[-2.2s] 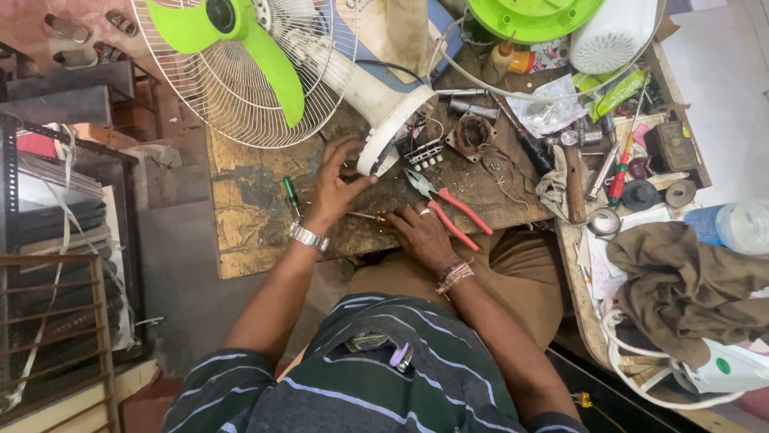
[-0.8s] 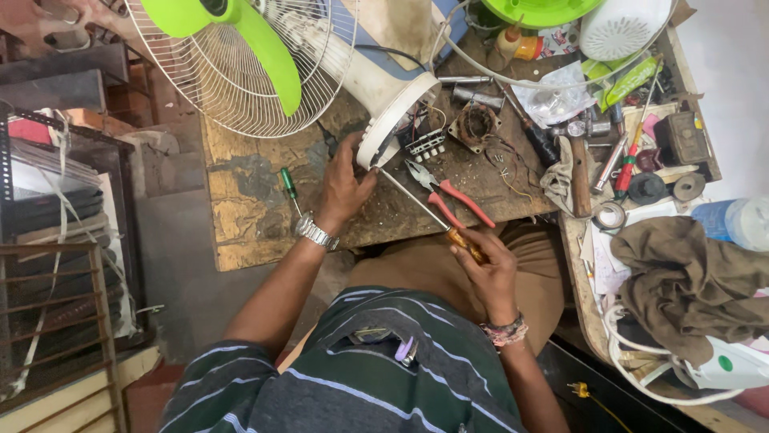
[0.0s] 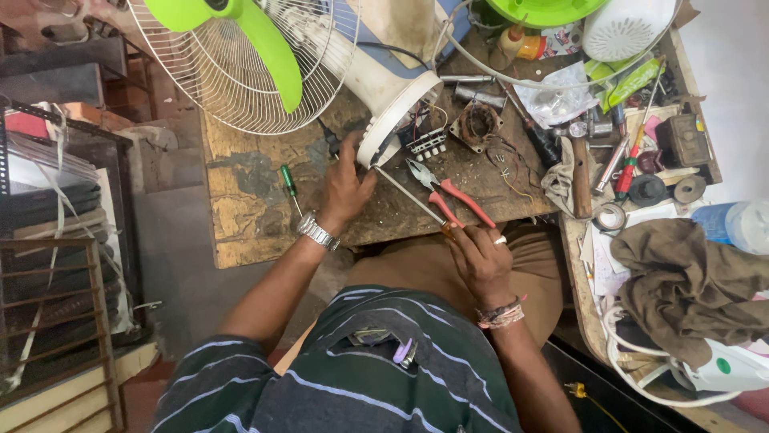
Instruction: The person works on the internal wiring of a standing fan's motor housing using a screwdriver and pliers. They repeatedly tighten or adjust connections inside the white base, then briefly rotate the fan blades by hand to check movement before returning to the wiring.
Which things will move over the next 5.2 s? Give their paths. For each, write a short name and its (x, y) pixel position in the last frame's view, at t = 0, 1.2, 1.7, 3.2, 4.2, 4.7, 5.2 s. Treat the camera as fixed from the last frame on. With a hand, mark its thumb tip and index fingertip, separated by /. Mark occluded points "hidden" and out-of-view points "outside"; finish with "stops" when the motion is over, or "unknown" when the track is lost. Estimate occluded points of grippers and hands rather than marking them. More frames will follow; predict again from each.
long screwdriver with amber handle: (435, 216) (435, 219) (421, 233) (430, 224) (438, 208) (423, 233) (464, 189)
left hand: (375, 169)/(357, 130) (380, 164)/(361, 125) (381, 161)/(360, 127) (381, 166)/(363, 129) (377, 165)/(363, 126) (394, 150)/(371, 102) (397, 139)/(387, 104)
right hand: (450, 240)/(455, 225) (457, 238)/(449, 236) (433, 257)/(438, 244) (444, 248)/(444, 235) (455, 228)/(461, 211) (439, 256)/(445, 234) (478, 230)/(490, 210)

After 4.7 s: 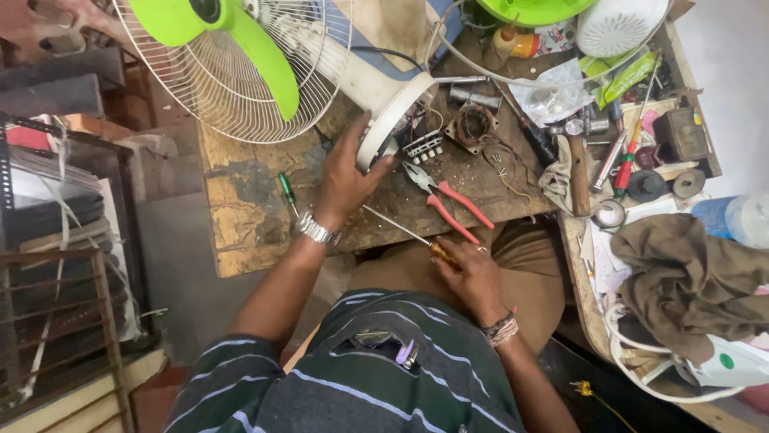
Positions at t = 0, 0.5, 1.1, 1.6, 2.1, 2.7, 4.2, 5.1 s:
long screwdriver with amber handle: (421, 239) (459, 196) (460, 195) (465, 185) (468, 181) (468, 184) stops
left hand: (388, 159)/(364, 114) (391, 148)/(380, 115) (395, 142)/(382, 107) stops
right hand: (438, 261)/(442, 240) (474, 236)/(486, 216) (476, 228)/(488, 208) (484, 218)/(494, 192) (492, 212)/(497, 189) (492, 214)/(495, 189) (491, 218)/(495, 191) (488, 209)/(496, 198)

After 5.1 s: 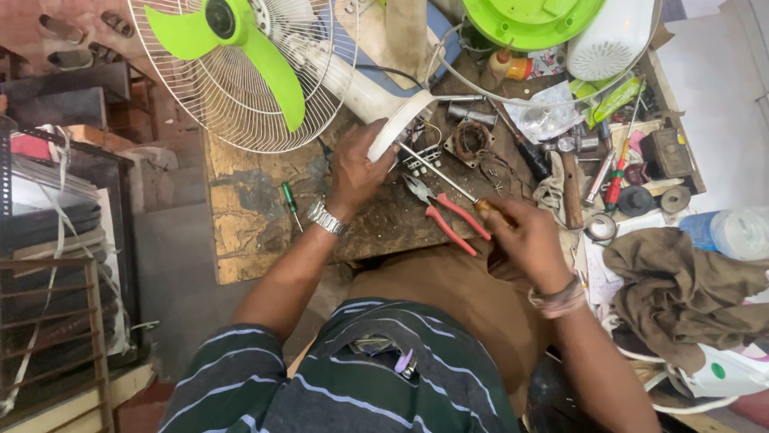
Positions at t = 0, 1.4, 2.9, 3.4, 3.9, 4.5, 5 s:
long screwdriver with amber handle: (464, 194) (418, 252) (426, 245) (429, 233) (429, 230) (432, 229) (437, 221)
left hand: (396, 146)/(388, 119) (382, 178)/(365, 147) (388, 188)/(369, 140) (376, 184)/(361, 144) stops
right hand: (485, 213)/(492, 202) (433, 275)/(433, 260) (440, 272)/(441, 258) (445, 259)/(446, 244) (449, 250)/(440, 247) (454, 242)/(441, 248) (448, 243)/(457, 223)

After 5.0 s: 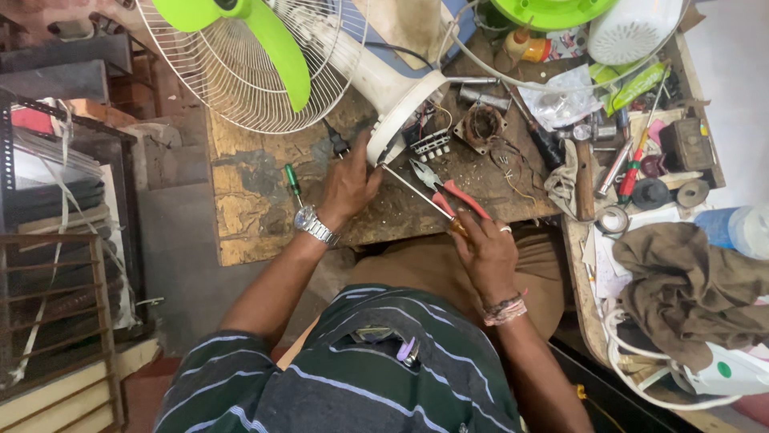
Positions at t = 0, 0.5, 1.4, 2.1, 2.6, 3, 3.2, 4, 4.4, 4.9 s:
long screwdriver with amber handle: (442, 210) (393, 212) (393, 213) (394, 212) (396, 213) (395, 212) (393, 211) stops
left hand: (380, 168)/(367, 126) (381, 162)/(388, 117) (385, 171)/(371, 133) (389, 167)/(372, 126) (387, 158)/(371, 128) (388, 162)/(373, 134) (390, 162)/(373, 133) (385, 170)/(370, 134) (386, 173)/(370, 130) (385, 161)/(371, 112)
right hand: (453, 233)/(462, 213) (404, 227)/(407, 214) (403, 228)/(405, 213) (405, 224)/(408, 207) (406, 226)/(409, 209) (406, 225)/(409, 208) (406, 227)/(408, 211) (404, 228)/(407, 210) (404, 227)/(407, 210) (399, 224)/(397, 205)

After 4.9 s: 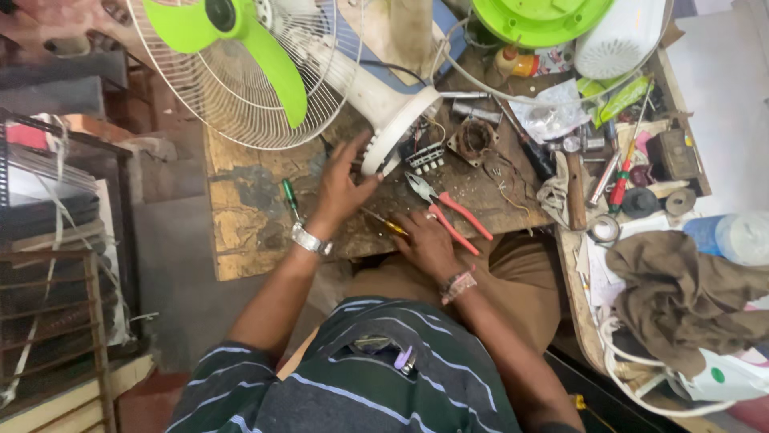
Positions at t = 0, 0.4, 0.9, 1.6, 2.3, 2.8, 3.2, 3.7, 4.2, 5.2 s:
long screwdriver with amber handle: (384, 221) (370, 215) stops
left hand: (380, 176)/(366, 130) (386, 119)/(376, 125) (390, 151)/(374, 131) (389, 171)/(378, 139) (387, 183)/(371, 152) (386, 184)/(374, 154) (392, 181)/(379, 145) (392, 172)/(377, 136) (400, 180)/(374, 138) (212, 110)/(191, 107)

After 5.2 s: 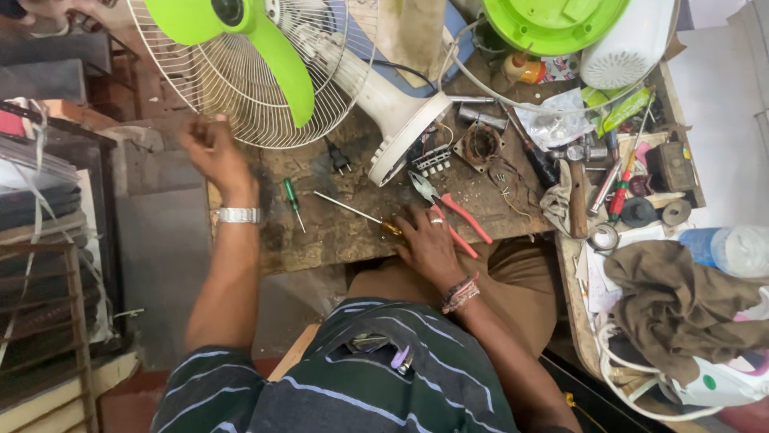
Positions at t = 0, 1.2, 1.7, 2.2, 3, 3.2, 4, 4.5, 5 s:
white table fan with green blades: (320, 63) (321, 57) (322, 44) (295, 61) (341, 70) (363, 103) (369, 107) (375, 109) (377, 113)
left hand: (220, 112)/(198, 108) outside unknown
right hand: (399, 248)/(397, 217) (379, 133)/(426, 88) (379, 134)/(428, 90) (395, 182)/(437, 136) (423, 208)/(437, 173) (434, 208)/(437, 193) (397, 207)/(396, 194) stops

